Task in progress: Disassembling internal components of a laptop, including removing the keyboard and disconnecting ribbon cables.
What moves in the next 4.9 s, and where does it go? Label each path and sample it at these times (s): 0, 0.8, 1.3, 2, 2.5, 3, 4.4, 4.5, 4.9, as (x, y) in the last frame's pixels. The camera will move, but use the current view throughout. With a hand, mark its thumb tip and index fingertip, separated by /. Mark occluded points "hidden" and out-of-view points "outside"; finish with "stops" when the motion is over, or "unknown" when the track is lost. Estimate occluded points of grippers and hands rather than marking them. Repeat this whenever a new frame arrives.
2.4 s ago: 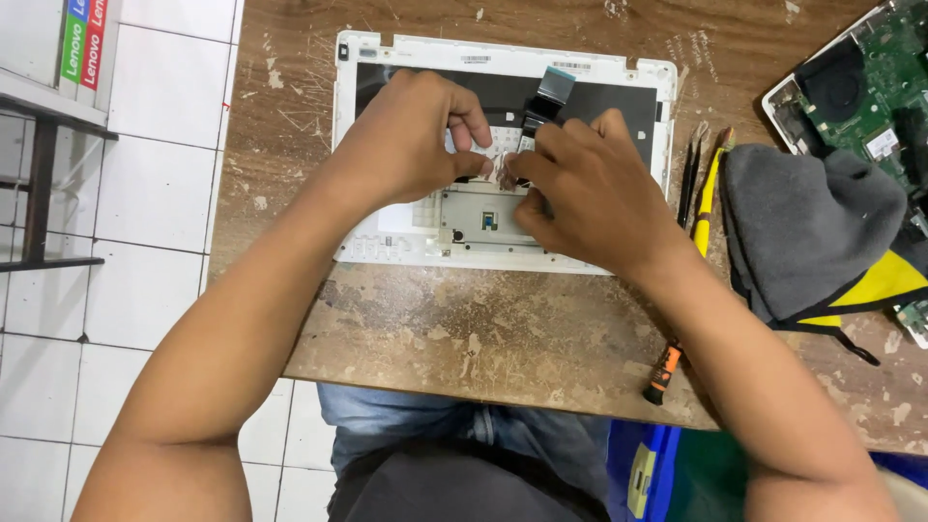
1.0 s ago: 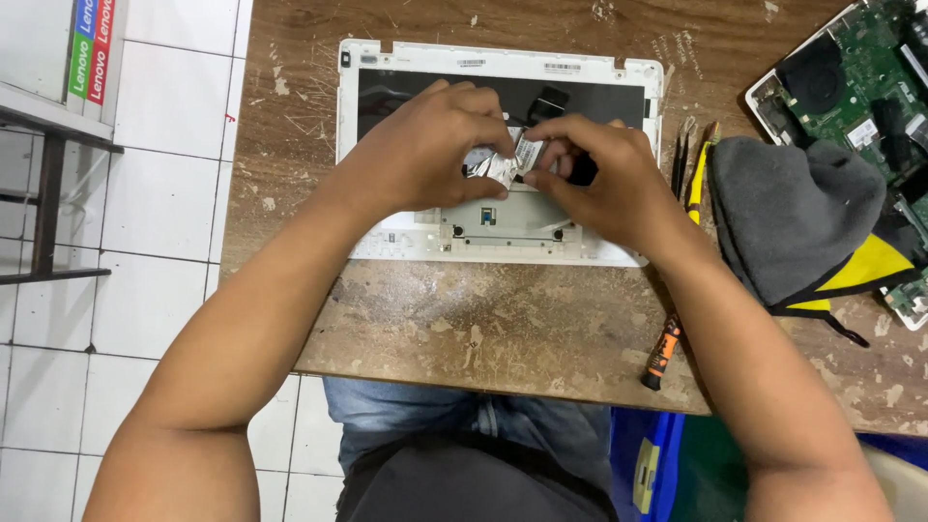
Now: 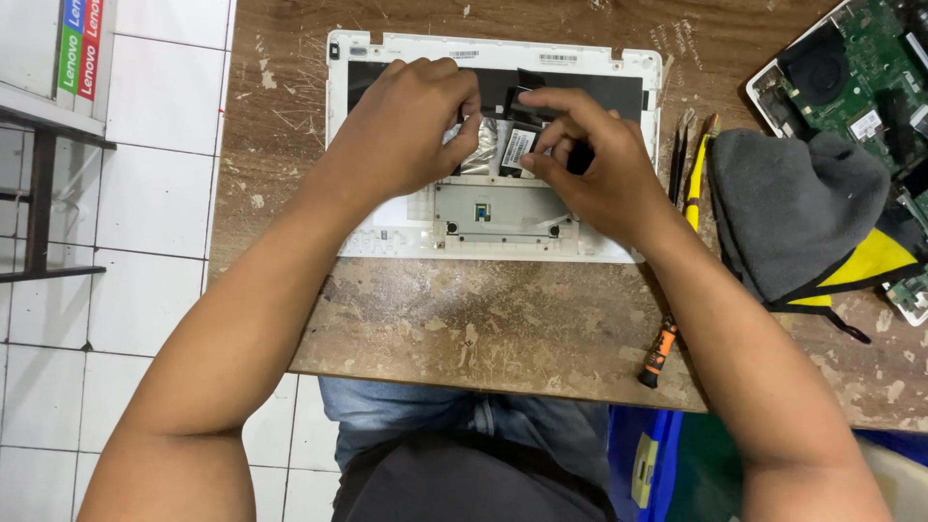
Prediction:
thin white ribbon cable with blue ends: (548, 222) (497, 156) (494, 157) (517, 170) (524, 170) (506, 181) (524, 165) stops
left hand: (468, 123)/(466, 125) (479, 130)/(487, 133) (489, 159)/(490, 131) (514, 153)/(494, 145) (508, 170)/(487, 182) (474, 183)/(487, 181) (496, 164)/(498, 156) (495, 166)/(497, 158) (502, 160)/(495, 153)
right hand: (524, 164)/(523, 103) (519, 167)/(506, 150) (517, 174)/(510, 163) (525, 187)/(510, 170) (525, 175)/(520, 170) (530, 187)/(522, 189) (543, 168)/(556, 160) stops

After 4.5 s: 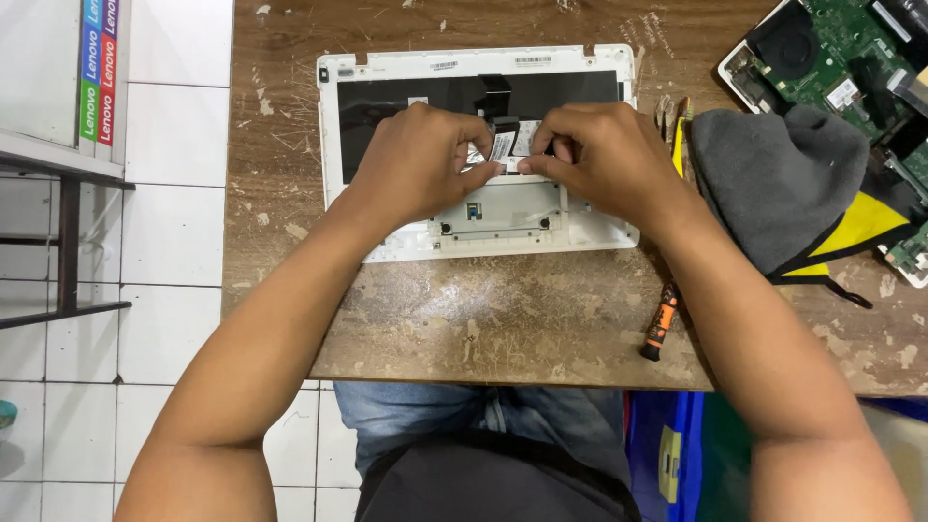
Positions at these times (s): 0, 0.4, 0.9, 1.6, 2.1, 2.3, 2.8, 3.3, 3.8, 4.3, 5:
thin white ribbon cable with blue ends: (512, 165) (512, 166) (533, 174) (546, 218) (517, 179) (521, 177) (532, 174) (543, 171) (540, 172) (529, 214) (527, 212)
wide black keyboard ribbon cable: (497, 113) (499, 113) (511, 155) (506, 211) (501, 122) (512, 119) (513, 113) (507, 113) stops
left hand: (483, 168)/(484, 160) (489, 161)/(482, 155) (513, 154)/(480, 157) (466, 240)/(482, 229) (493, 207)/(527, 145) (500, 208)/(534, 152) (490, 194)/(529, 167) (480, 202)/(519, 184) (479, 202)/(518, 184) (479, 205)/(520, 181) (473, 215)/(515, 181)
right hand: (529, 165)/(540, 157) (528, 162)/(540, 153) (522, 187)/(530, 171) (529, 228)/(542, 219) (519, 214)/(525, 210) (514, 223)/(528, 216) (512, 224)/(522, 226) (515, 222)/(534, 233) (504, 225)/(521, 240) (503, 227)/(516, 238) (504, 221)/(508, 232)

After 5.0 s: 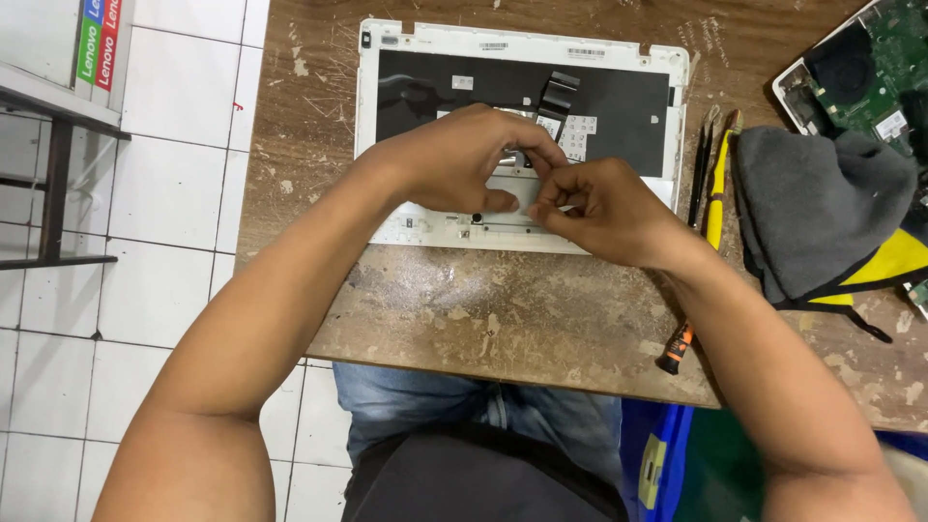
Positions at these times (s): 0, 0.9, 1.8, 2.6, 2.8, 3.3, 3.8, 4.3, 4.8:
thin white ribbon cable with blue ends: (566, 209) (564, 203) (563, 198) (574, 199) (577, 197) (551, 165) (570, 198) (577, 197) (581, 193)
wide black keyboard ribbon cable: (554, 104) (554, 102) (554, 101) (559, 106) (561, 107) (561, 107) (566, 131) (554, 113) (574, 115)
left hand: (509, 205)/(558, 175) (505, 211)/(561, 175) (506, 209)/(562, 176) (501, 184)/(555, 161) (507, 196)/(534, 190) (500, 180)/(527, 178) (497, 189)/(513, 181) (491, 192)/(497, 195) (487, 189)/(491, 196)
right hand: (539, 215)/(542, 227) (535, 212)/(542, 224) (538, 206)/(539, 220) (538, 205)/(544, 218) (533, 194)/(543, 208) (543, 190)/(586, 215) (539, 197)/(545, 195) (543, 199)/(534, 168) (546, 189)/(529, 145)

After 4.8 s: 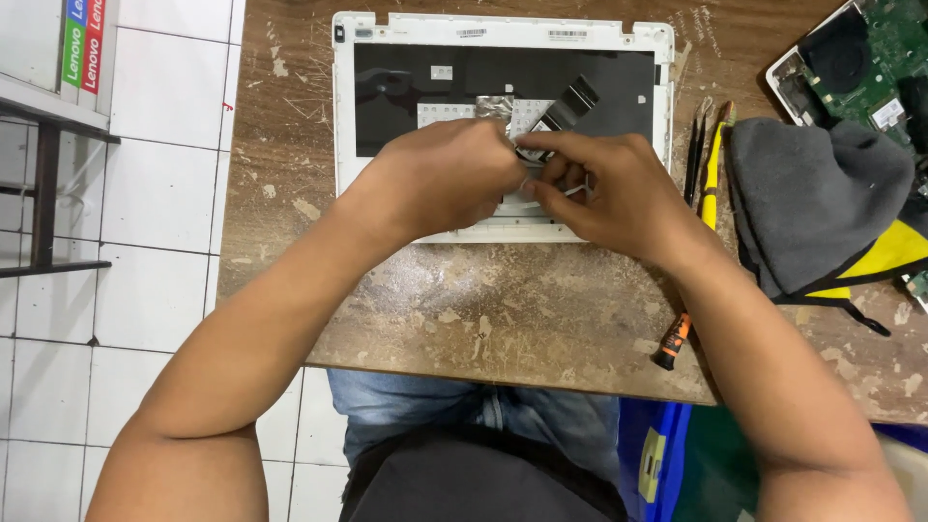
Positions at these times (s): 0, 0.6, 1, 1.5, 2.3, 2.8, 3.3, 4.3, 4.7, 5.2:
thin white ribbon cable with blue ends: (571, 191) (533, 203) (571, 189) (572, 195) (550, 199) (525, 179) (522, 173) (573, 187) (563, 183) (518, 197)
wide black keyboard ribbon cable: (561, 113) (567, 117) (570, 121) (565, 115) (556, 141) (536, 148) (553, 125) (556, 133) (550, 132) (536, 130)
left hand: (477, 189)/(481, 196) (484, 184)/(489, 183) (485, 178)/(499, 177) (486, 184)/(516, 169) (481, 187)/(500, 185) (481, 193)/(504, 194) (483, 206)/(507, 194) (472, 208)/(480, 208) (472, 204)/(481, 208) (477, 203)/(491, 199)
right hand: (535, 189)/(516, 144) (539, 186)/(514, 145) (539, 188)/(516, 148) (533, 210)/(514, 169) (538, 214)/(524, 196) (531, 207)/(525, 196) (540, 192)/(528, 182) (538, 193)/(528, 189) (541, 192)/(527, 185) (517, 210)/(510, 193)

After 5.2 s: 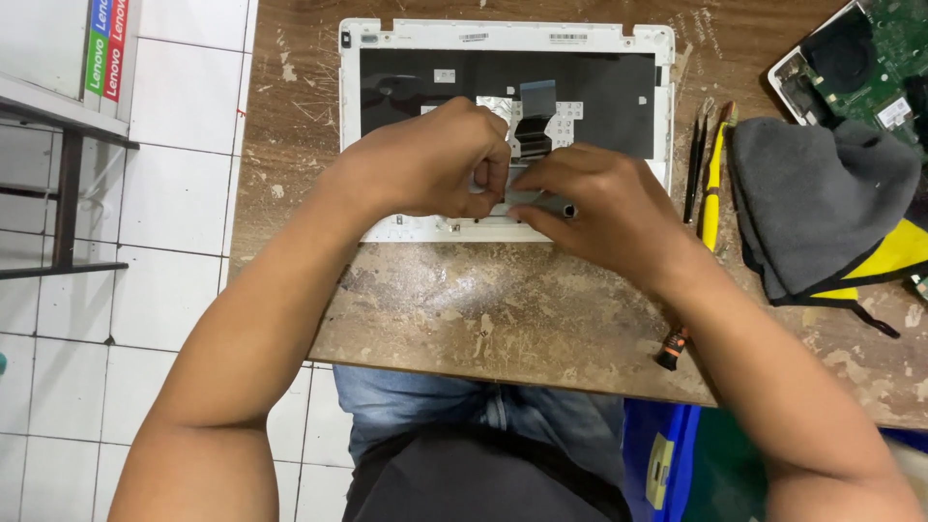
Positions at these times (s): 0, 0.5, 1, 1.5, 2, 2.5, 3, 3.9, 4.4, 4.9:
thin white ribbon cable with blue ends: (519, 196) (507, 173) (503, 172) (504, 174) (508, 175) (627, 197) (636, 189) (643, 190) (650, 188) (648, 184)
wide black keyboard ribbon cable: (534, 129) (530, 129) (533, 117) (528, 126) (543, 109) (537, 215) stops
left hand: (479, 202)/(492, 199) (484, 184)/(492, 187) (478, 180)/(490, 183) (480, 180)/(492, 180) (484, 182)/(488, 182) (540, 165)/(558, 158) (591, 176)/(605, 170) (583, 177)/(592, 174) (588, 176)/(597, 170) (583, 194)/(591, 179)
right hand: (517, 209)/(511, 191) (501, 204)/(497, 199) (503, 199)/(506, 193) (500, 201)/(503, 195) (510, 206)/(506, 194) (582, 188)/(582, 194) (602, 184)/(593, 189) (593, 183)/(594, 185) (599, 176)/(602, 177) (609, 163)/(607, 176)

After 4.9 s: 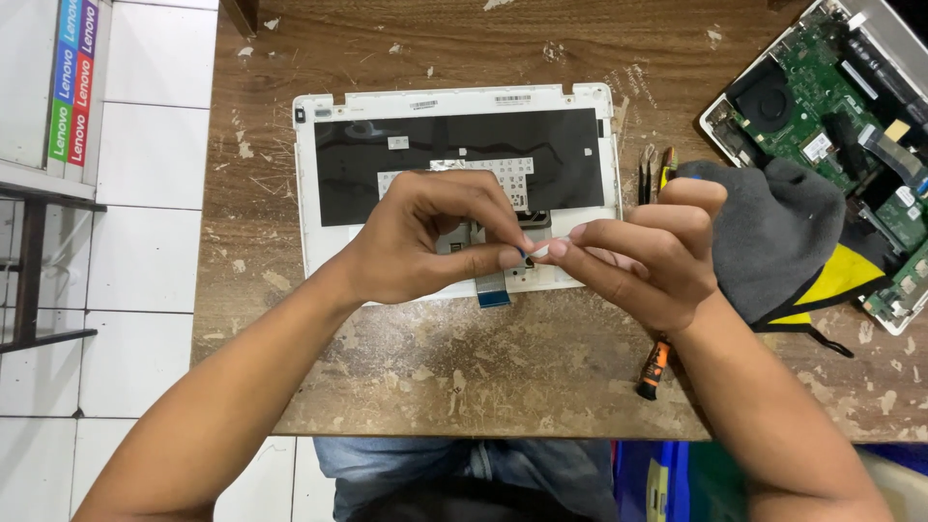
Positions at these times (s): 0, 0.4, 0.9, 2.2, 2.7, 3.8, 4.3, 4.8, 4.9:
thin white ribbon cable with blue ends: (587, 249) (578, 241) (569, 235) (550, 215) (577, 222) (559, 215) stops
left hand: (528, 261)/(533, 248) (523, 260)/(527, 243) (520, 252)/(525, 239) (511, 225)/(513, 226) (510, 224)/(512, 222) (478, 228)/(492, 237) (472, 233)/(488, 247) (477, 235)/(488, 244) (491, 230)/(487, 241)
right hand: (550, 230)/(549, 243) (545, 227)/(534, 246) (546, 229)/(528, 246) (524, 222)/(522, 209) (523, 222)/(524, 229) (644, 213)/(634, 219) (652, 231)/(650, 238) (625, 180)/(632, 196) (619, 173)/(618, 170)

